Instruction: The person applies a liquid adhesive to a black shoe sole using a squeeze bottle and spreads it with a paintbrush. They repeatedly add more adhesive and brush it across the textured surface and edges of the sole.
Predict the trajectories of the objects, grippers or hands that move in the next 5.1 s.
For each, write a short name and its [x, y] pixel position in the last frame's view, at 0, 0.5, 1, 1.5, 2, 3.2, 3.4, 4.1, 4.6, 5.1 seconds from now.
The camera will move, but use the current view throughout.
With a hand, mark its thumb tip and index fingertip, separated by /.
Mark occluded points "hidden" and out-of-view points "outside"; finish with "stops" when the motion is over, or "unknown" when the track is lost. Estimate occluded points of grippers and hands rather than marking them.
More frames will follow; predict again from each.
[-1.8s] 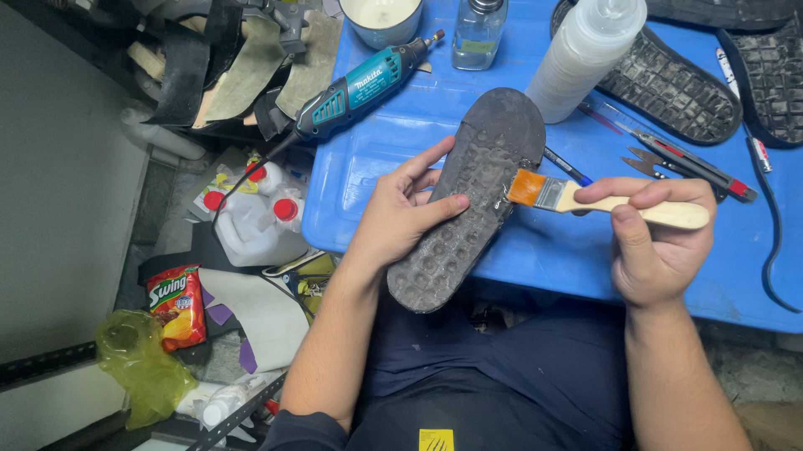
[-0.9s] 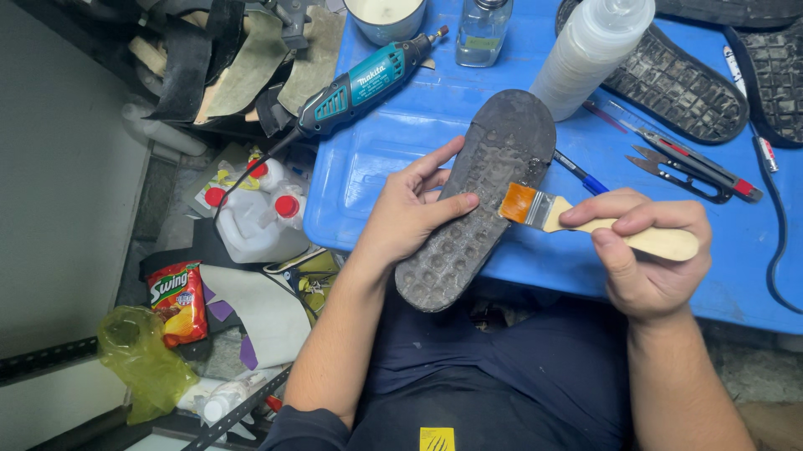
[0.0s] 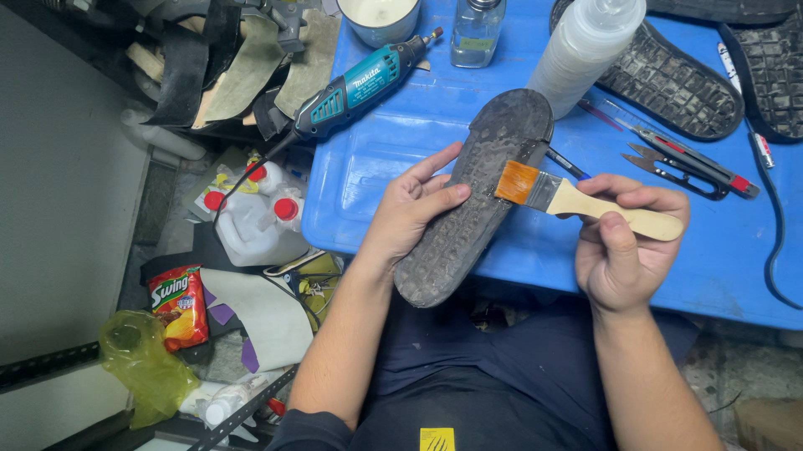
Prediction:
wooden-handled paintbrush: [585, 204] [587, 200] [616, 180] [637, 150] [627, 159] [639, 164] [660, 168] [645, 186] [627, 208] [606, 215]
left hand: [464, 193]/[463, 148] [463, 189]/[466, 151] [463, 195]/[467, 154] [464, 198]/[471, 164] [462, 195]/[470, 159] stops
right hand: [614, 216]/[633, 201] [612, 214]/[632, 203] [640, 183]/[673, 168] [651, 159]/[688, 145] [646, 157]/[682, 153] [655, 166]/[700, 160] [676, 169]/[715, 159] [666, 190]/[698, 184] [624, 225]/[686, 222] [592, 225]/[656, 227]

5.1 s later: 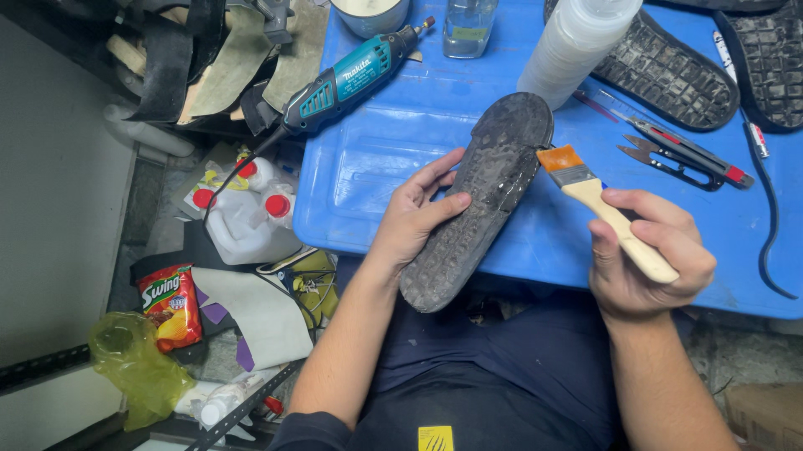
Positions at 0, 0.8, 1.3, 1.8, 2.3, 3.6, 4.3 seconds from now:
black shoe sole: [481, 202] [486, 194] [497, 200] [488, 196] [493, 200] [488, 193] [478, 252]
wooden-handled paintbrush: [604, 210] [618, 189] [537, 215] [554, 214] [569, 168] [550, 220] [635, 162]
left hand: [469, 201]/[465, 152] [470, 201]/[445, 148] [510, 229]/[449, 175] [514, 229]/[443, 175] [516, 233]/[448, 176] [500, 226]/[420, 155] [460, 239]/[510, 196]
right hand: [589, 222]/[654, 223] [617, 202]/[668, 202] [526, 214]/[551, 213] [554, 210]/[583, 208] [568, 165]/[590, 168] [558, 224]/[581, 219] [679, 156]/[682, 158]

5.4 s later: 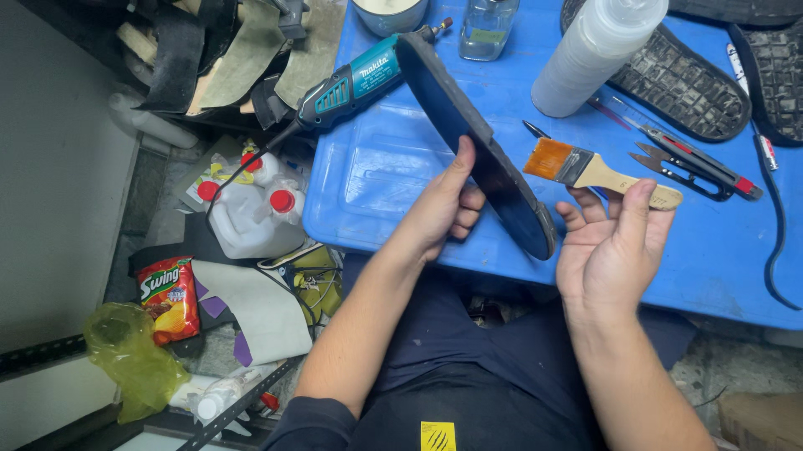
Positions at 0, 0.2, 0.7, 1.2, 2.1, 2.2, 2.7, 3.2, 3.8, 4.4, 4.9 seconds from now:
black shoe sole: [479, 144] [483, 129] [457, 112] [472, 106] [481, 123] [479, 124] stops
wooden-handled paintbrush: [600, 177] [615, 158] [604, 142] [608, 157] [553, 159] [550, 159] [548, 162] [548, 158] [543, 169] [558, 181] [553, 187]
left hand: [460, 143]/[493, 182] [467, 122]/[473, 171] [438, 106]/[440, 160] [448, 118]/[463, 133] [450, 125]/[476, 91] [450, 126]/[474, 92] [448, 125]/[471, 93] stops
right hand: [653, 184]/[644, 169] [664, 159]/[652, 148] [649, 146]/[644, 143] [644, 148]/[631, 139] [583, 153]/[579, 149] [580, 154]/[579, 150] [571, 161]/[576, 158] [573, 153]/[577, 151] [570, 168]/[574, 162] [583, 182]/[590, 177] [577, 185]/[585, 183]

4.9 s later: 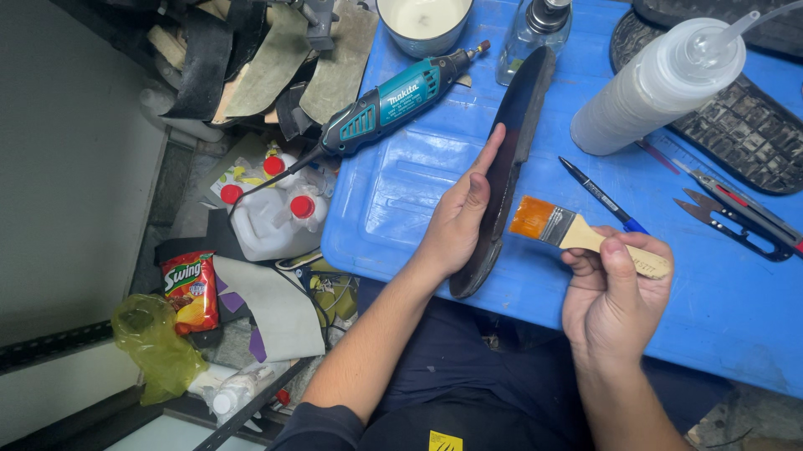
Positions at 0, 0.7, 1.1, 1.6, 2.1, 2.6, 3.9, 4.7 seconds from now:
wooden-handled paintbrush: [587, 239] [593, 211] [572, 213] [602, 218] [627, 207] [606, 223] [583, 264] [644, 256]
left hand: [479, 175]/[501, 131] [484, 179]/[503, 131] [482, 179]/[503, 131] [487, 179]/[503, 131] [506, 191]/[511, 132] [508, 196]/[513, 131] [511, 199]/[516, 132] [499, 187]/[499, 129]
right hand: [614, 242]/[623, 240] [627, 215]/[633, 210] [599, 218]/[604, 211] [640, 224]/[641, 222] [666, 212]/[671, 211] [645, 222]/[640, 223] [576, 262]/[531, 216] [630, 263]/[591, 232]

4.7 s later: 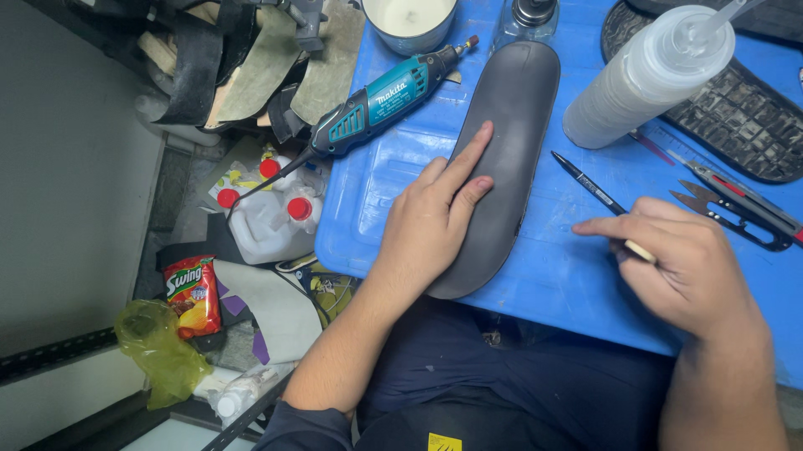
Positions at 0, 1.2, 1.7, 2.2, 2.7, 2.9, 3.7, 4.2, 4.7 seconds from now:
wooden-handled paintbrush: [637, 251] [676, 232] [584, 222] [595, 233] [580, 239] [565, 244] [587, 253] [555, 251] [539, 247]
left hand: [488, 186]/[486, 127] [482, 169]/[514, 146] [487, 174]/[513, 147] [488, 173]/[515, 147] [483, 168]/[515, 147] [482, 167]/[517, 148] [485, 166]/[519, 146] [454, 159]/[502, 194] [419, 160]/[490, 168]
right hand: [624, 259]/[583, 228] [683, 272]/[688, 241] [591, 245]/[599, 220] [601, 254]/[607, 229] [589, 260]/[594, 241] [575, 267]/[578, 246] [598, 268]/[595, 251] [561, 267]/[565, 253] [545, 268]/[552, 253]

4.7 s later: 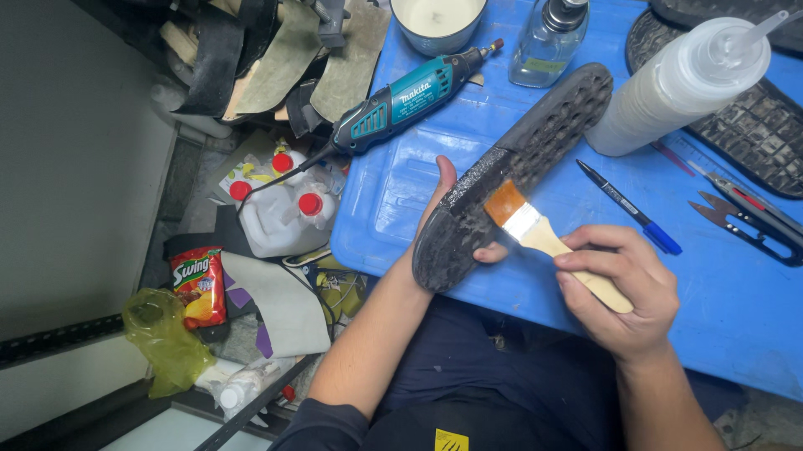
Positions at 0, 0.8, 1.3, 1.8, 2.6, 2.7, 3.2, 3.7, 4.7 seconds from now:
black shoe sole: [506, 177] [505, 182] [507, 180] [509, 183] [512, 187] [514, 186] [511, 193] [471, 171] [461, 242]
wooden-handled paintbrush: [558, 248] [568, 246] [562, 258] [582, 245] [584, 262] [568, 260] [591, 236] [638, 229] [715, 211]
left hand: [439, 158]/[510, 169] [433, 163]/[510, 177] [435, 167]/[513, 184] [448, 165]/[524, 162] [454, 166]/[524, 162] [456, 163]/[530, 158] [449, 169]/[528, 173] [371, 192]/[485, 168] [344, 168]/[458, 200]
right hand: [562, 270]/[571, 255] [573, 263]/[579, 248] [568, 275]/[574, 260] [587, 263]/[599, 249] [588, 280]/[598, 264] [580, 283]/[588, 267] [595, 251]/[605, 240] [649, 256]/[659, 255] [604, 232]/[651, 234]

